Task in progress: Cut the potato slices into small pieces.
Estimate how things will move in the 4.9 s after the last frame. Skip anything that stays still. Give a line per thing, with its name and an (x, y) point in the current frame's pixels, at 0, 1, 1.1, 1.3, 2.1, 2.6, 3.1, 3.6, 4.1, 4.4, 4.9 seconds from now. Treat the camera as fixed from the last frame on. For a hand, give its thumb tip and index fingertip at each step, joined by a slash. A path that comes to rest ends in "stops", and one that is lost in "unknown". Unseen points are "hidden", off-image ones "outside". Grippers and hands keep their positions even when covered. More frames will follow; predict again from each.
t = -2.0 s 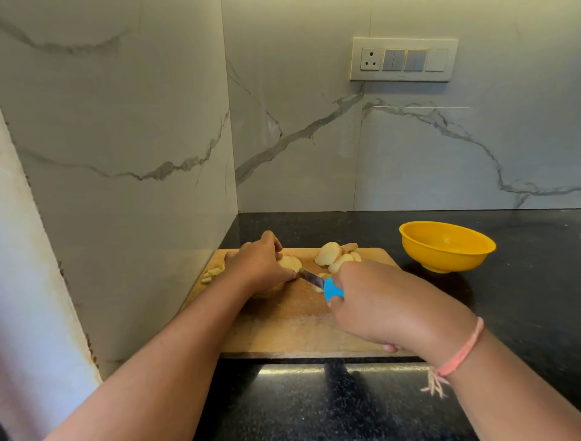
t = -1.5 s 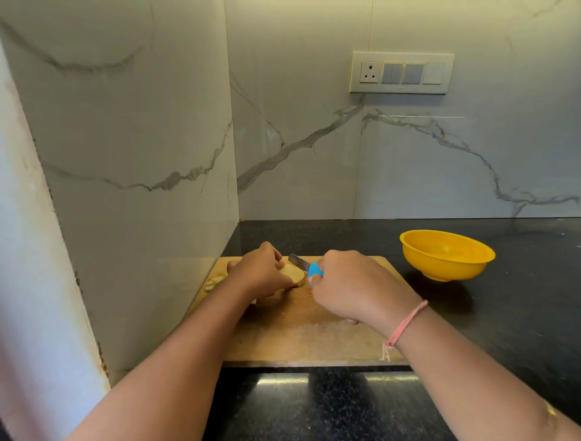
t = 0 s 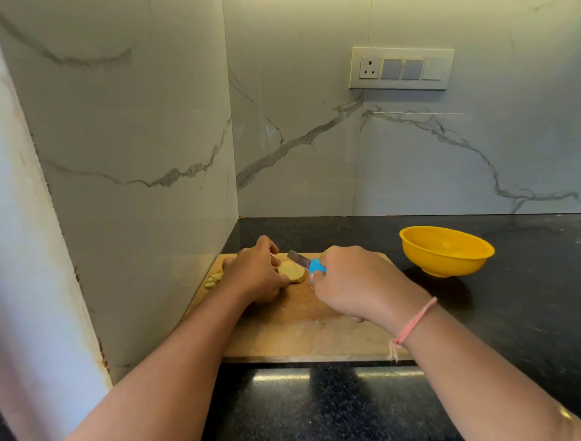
small knife with blue handle: (317, 267) (314, 287) (315, 291) (320, 296) (305, 225) (294, 234) (298, 239) (302, 233) (299, 234) (317, 243) (325, 269)
left hand: (291, 277)/(277, 251) (290, 277)/(277, 252) (291, 277)/(277, 252) (290, 277)/(276, 252) (279, 270)/(278, 253) (282, 272)/(282, 248) (292, 272)/(284, 253) (296, 273)/(289, 250) (293, 271)/(285, 251) stops
right hand: (313, 271)/(317, 270) (316, 295)/(315, 292) (315, 299)/(315, 295) (318, 302)/(319, 299) (299, 229)/(305, 236) (292, 233)/(297, 247) (296, 240)/(299, 249) (301, 234)/(303, 245) (299, 235)/(301, 246) (316, 246)/(318, 251) (325, 273)/(318, 258)

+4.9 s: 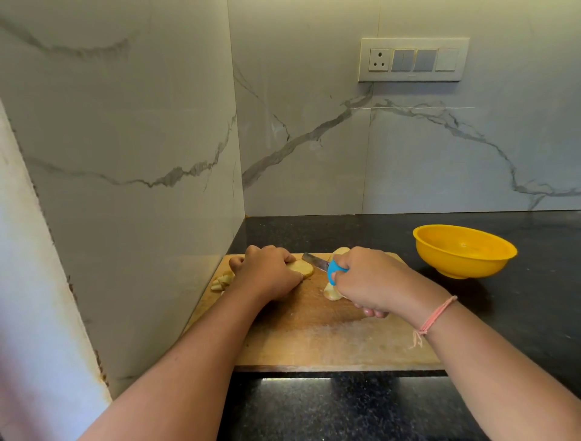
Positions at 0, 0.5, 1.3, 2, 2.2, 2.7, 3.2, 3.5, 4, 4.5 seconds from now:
small knife with blue handle: (336, 271) (322, 271) (325, 268) (340, 294) (339, 276) (308, 264) (332, 297) (326, 278) (303, 269) (330, 302)
left hand: (302, 268)/(293, 252) (300, 267)/(294, 252) (302, 267)/(292, 254) (302, 267)/(292, 254) (301, 269)/(289, 255) (291, 273)/(289, 258) (296, 269)/(288, 254) (292, 272)/(288, 256) (291, 268)/(280, 246) (290, 267)/(277, 249)
right hand: (336, 276)/(328, 260) (331, 282)/(326, 276) (330, 274)/(321, 267) (342, 300)/(334, 290) (341, 280)/(333, 274) (317, 275)/(319, 285) (332, 305)/(326, 297) (330, 283)/(321, 272) (313, 282)/(317, 294) (329, 310)/(321, 302)

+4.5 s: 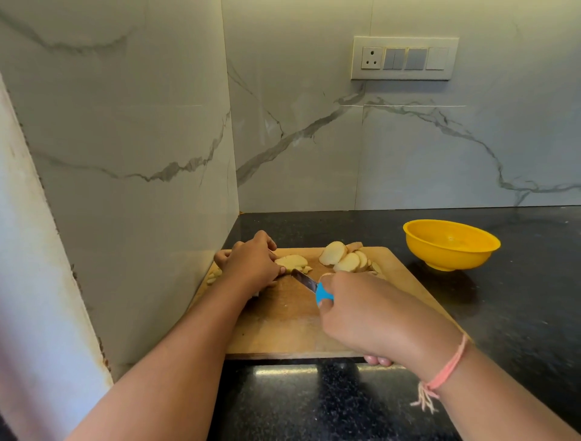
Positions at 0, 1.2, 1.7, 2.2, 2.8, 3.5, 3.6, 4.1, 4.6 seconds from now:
small knife with blue handle: (323, 293) (304, 285) (336, 255) (335, 236) (332, 231) (337, 226) stops
left hand: (285, 261)/(272, 243) (273, 259)/(271, 243) (285, 260)/(277, 253) (274, 254)/(274, 257) (269, 260)/(278, 249) (264, 263)/(285, 246) (271, 261)/(291, 243) (274, 262)/(291, 255) (297, 265)/(309, 262)
right hand: (323, 300)/(315, 293) (306, 293)/(302, 282) (342, 251)/(323, 231) (335, 237)/(329, 219) (332, 229)/(327, 223) (336, 223)/(332, 220) stops

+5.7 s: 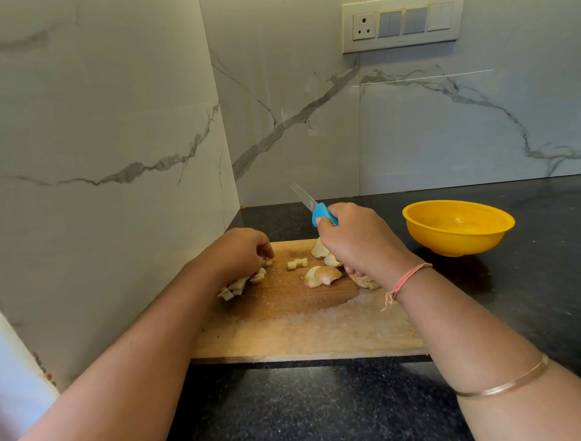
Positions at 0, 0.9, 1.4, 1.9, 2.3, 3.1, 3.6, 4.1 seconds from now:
small knife with blue handle: (322, 215) (323, 216) (324, 215) (324, 215) (328, 212) (345, 200) (309, 232) (299, 243)
oval potato slices: (320, 249) (320, 249) (320, 249) (320, 249) (320, 249) (322, 242) (287, 263) (288, 270)
left hand: (262, 258)/(275, 253) (284, 257)/(296, 258) (306, 254)/(292, 233) (258, 256)/(257, 264) (277, 255)/(279, 255) (319, 245)/(325, 226) (285, 253)/(288, 231) (290, 270)/(280, 258)
right hand: (319, 213)/(320, 211) (321, 213)/(322, 212) (320, 213)/(321, 211) (321, 212)/(322, 211) (327, 208)/(327, 207) (344, 196)/(342, 203) (306, 238)/(308, 258) (298, 244)/(302, 257)

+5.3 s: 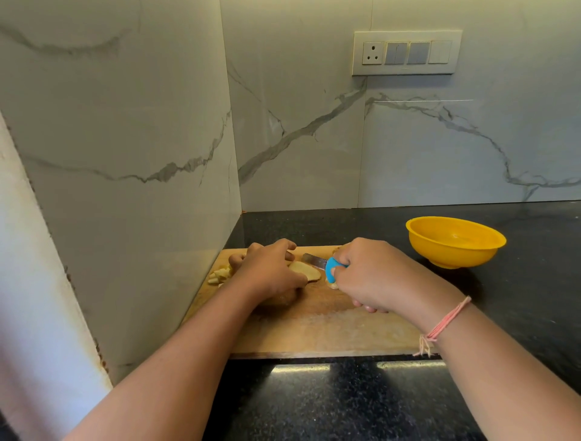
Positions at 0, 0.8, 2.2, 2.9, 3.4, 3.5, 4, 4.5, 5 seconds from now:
small knife with blue handle: (334, 268) (362, 297) (324, 274) (350, 299) (324, 273) (318, 275) (328, 292) (343, 252) (299, 237)
left hand: (303, 272)/(296, 240) (303, 271)/(297, 246) (297, 271)/(289, 244) (295, 269)/(287, 241) (292, 268)/(282, 242) (290, 267)/(281, 239) (290, 264)/(280, 237) (293, 265)/(287, 241) (296, 270)/(297, 250)
right hand: (332, 267)/(327, 256) (357, 296)/(349, 280) (322, 268)/(318, 258) (349, 295)/(341, 271) (321, 271)/(319, 257) (316, 275)/(314, 262) (322, 296)/(320, 274) (340, 250)/(344, 267) (302, 240)/(301, 249)

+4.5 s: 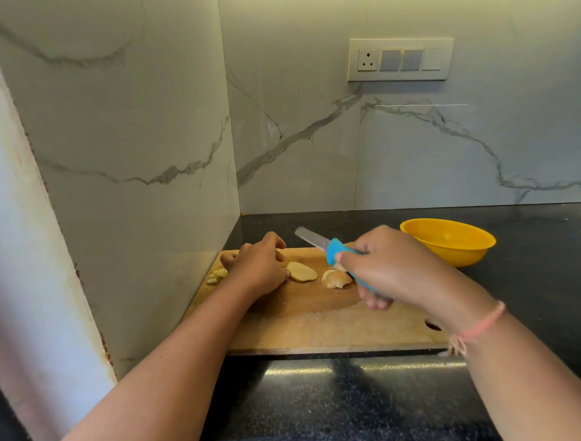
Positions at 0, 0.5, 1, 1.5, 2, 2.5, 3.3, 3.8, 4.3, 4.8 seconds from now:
small knife with blue handle: (338, 252) (296, 238) (294, 238) (300, 235) (307, 231) (303, 235) (303, 232) (334, 249) (327, 266) (321, 269)
left hand: (290, 265)/(285, 242) (293, 270)/(294, 251) (300, 268)/(291, 251) (305, 273)/(305, 252) (312, 266)/(297, 250) (301, 270)/(294, 253) (303, 266)/(289, 255) (305, 264)/(293, 247) (305, 262)/(291, 248) (304, 261)/(291, 253)
right hand: (335, 250)/(339, 266) (299, 241)/(298, 249) (297, 240)/(297, 247) (303, 236)/(306, 245) (309, 233)/(313, 238) (305, 237)/(306, 245) (305, 234)/(308, 240) (332, 248)/(332, 240) (325, 266)/(327, 260) (321, 273)/(322, 270)

